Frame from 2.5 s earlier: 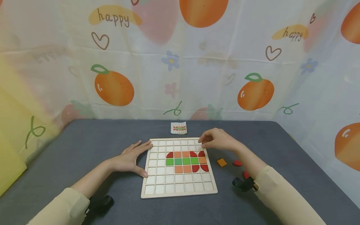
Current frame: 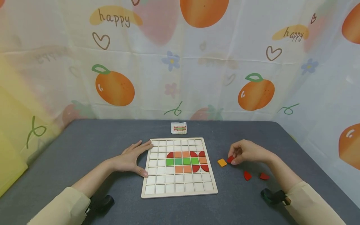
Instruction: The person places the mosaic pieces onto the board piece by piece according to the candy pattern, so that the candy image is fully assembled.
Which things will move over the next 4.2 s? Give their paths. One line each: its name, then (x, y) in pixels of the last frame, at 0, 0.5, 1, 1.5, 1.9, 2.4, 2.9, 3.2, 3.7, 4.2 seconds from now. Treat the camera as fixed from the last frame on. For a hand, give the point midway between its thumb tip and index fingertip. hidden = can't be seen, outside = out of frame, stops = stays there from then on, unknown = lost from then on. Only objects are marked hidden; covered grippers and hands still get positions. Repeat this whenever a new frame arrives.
red quarter-circle mosaic piece: (231, 159) (213, 156) (193, 152) (180, 150) (169, 161) (171, 169) stops
right hand: (227, 161) (209, 157) (188, 152) (175, 149) (164, 159) (165, 167) (166, 167) (165, 165) (171, 152) (190, 147)

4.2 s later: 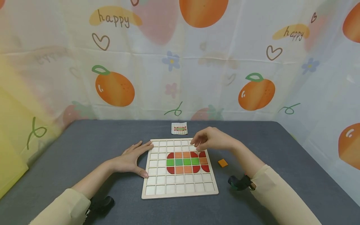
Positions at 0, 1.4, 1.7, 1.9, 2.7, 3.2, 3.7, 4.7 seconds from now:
orange square mosaic piece: (223, 163) (222, 163) (223, 161) (222, 159) (215, 152) (201, 146) (186, 144) (162, 154)
right hand: (190, 147) (220, 163) (221, 161) (220, 159) (209, 151) (196, 144) (182, 143) (160, 151)

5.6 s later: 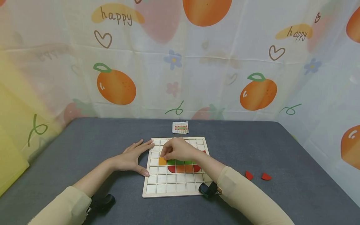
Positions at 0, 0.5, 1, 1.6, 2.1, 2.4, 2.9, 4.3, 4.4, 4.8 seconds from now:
red quarter-circle mosaic piece: (249, 176) (249, 176) (249, 176) (249, 176) (249, 176) (249, 176) (249, 176) (237, 163) (233, 158) (222, 155)
right hand: (160, 158) (160, 159) (163, 150) (185, 148) (208, 152) (224, 157) (239, 170) (230, 162) (226, 160) (217, 156)

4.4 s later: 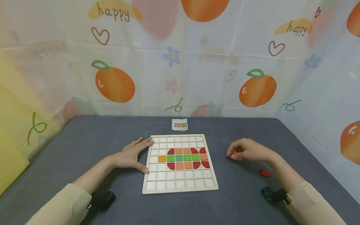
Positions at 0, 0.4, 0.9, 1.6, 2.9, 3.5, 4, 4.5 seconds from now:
red quarter-circle mosaic piece: (232, 155) (221, 152) (206, 148) (175, 140) (162, 152) stops
right hand: (225, 157) (216, 153) (200, 148) (170, 138) (158, 150) (160, 141) (182, 136) (213, 141)

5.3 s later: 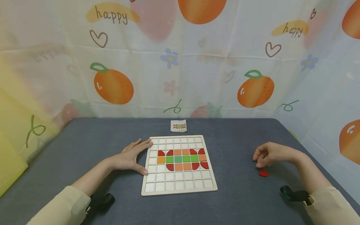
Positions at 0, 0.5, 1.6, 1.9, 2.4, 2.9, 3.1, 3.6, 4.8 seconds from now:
red quarter-circle mosaic piece: (264, 173) (263, 173) (252, 165) (244, 161) (229, 150) (207, 147) (199, 146) (178, 143) hidden
right hand: (251, 162) (261, 170) (251, 165) (240, 161) (224, 150) (204, 146) (196, 144) (176, 141) unknown

